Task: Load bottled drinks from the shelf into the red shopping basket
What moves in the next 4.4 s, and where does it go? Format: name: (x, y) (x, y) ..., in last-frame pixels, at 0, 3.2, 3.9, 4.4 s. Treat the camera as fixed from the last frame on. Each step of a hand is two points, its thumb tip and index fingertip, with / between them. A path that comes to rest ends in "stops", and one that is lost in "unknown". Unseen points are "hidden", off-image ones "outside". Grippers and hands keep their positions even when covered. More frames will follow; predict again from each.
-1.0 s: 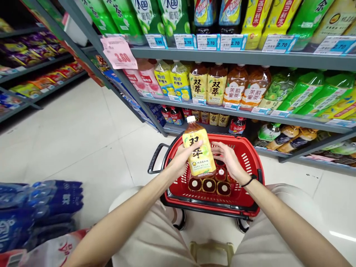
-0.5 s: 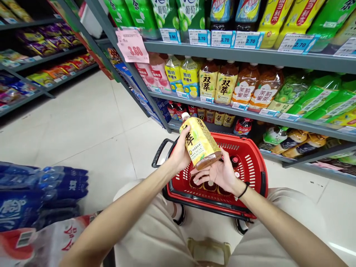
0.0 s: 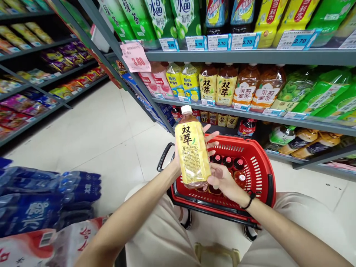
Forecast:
yellow-label tea bottle with white cap: (192, 150) (221, 139) (198, 155) (196, 162)
right hand: (207, 178)/(200, 175) (238, 141)/(223, 166) (224, 166)/(224, 161) (226, 167)/(225, 161)

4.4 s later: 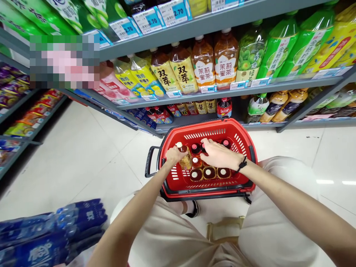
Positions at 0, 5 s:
left hand: (189, 153)/(177, 150) (203, 159)/(206, 147)
right hand: (203, 154)/(202, 148) (280, 35)/outside

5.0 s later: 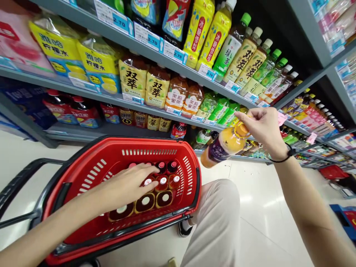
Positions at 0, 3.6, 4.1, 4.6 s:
large yellow bottle with navy label: (224, 145) (132, 203) (132, 203) (126, 198)
left hand: (159, 181)/(162, 167) (153, 178)/(138, 154) (152, 175)/(137, 153) (131, 153)/(124, 142)

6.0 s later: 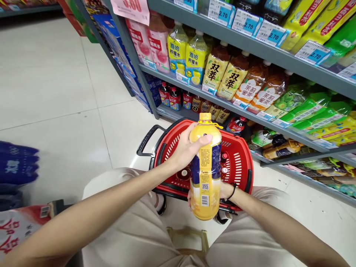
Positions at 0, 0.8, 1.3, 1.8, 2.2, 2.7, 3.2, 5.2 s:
large yellow bottle with navy label: (205, 168) (204, 170) (204, 170) (204, 169) (204, 169) (204, 169) (204, 169) (208, 158)
left hand: (214, 137)/(208, 133) (211, 137)/(208, 135) (210, 137)/(208, 137) (210, 136)/(207, 136) (212, 136)/(207, 133) (211, 135)/(207, 133) (210, 135)/(206, 133) (190, 121)/(193, 131)
right hand: (200, 181)/(192, 196) (198, 180)/(191, 196) (198, 179)/(191, 198) (197, 176)/(192, 197) (199, 177)/(191, 201) (200, 175)/(192, 202) (199, 176)/(193, 202) (222, 152)/(197, 175)

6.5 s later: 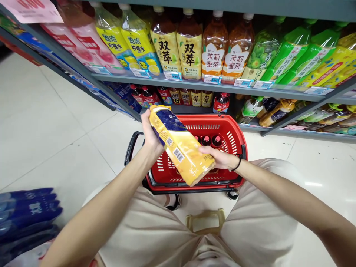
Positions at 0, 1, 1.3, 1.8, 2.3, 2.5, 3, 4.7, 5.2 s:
large yellow bottle with navy label: (180, 145) (186, 151) (189, 152) (194, 160) stops
left hand: (152, 109)/(167, 113) (168, 127)/(172, 132) (175, 138)/(176, 141) (183, 152)/(180, 155) (183, 153)/(179, 156) (182, 154)/(178, 157) (182, 158)/(178, 157) (177, 156)/(183, 161) (180, 160)/(183, 164)
right hand: (193, 148)/(184, 158) (200, 168)/(200, 150) (206, 165)/(206, 147) (211, 168)/(208, 151) (208, 167)/(205, 151) (209, 168)/(204, 151) (209, 169)/(204, 151) (276, 109)/(283, 107) (278, 108)/(283, 111)

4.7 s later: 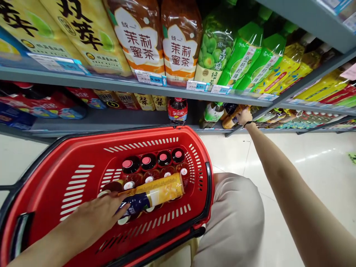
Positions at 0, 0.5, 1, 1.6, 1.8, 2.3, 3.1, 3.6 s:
large yellow bottle with navy label: (234, 117) (233, 119) (249, 124) hidden hidden hidden outside hidden
left hand: (106, 209)/(124, 206) (113, 212)/(124, 211) (121, 212)/(134, 204) (145, 251)/(104, 217) (138, 249)/(61, 198) unknown
right hand: (237, 114)/(242, 112) (238, 115)/(244, 117) (270, 107)/(284, 104) unknown

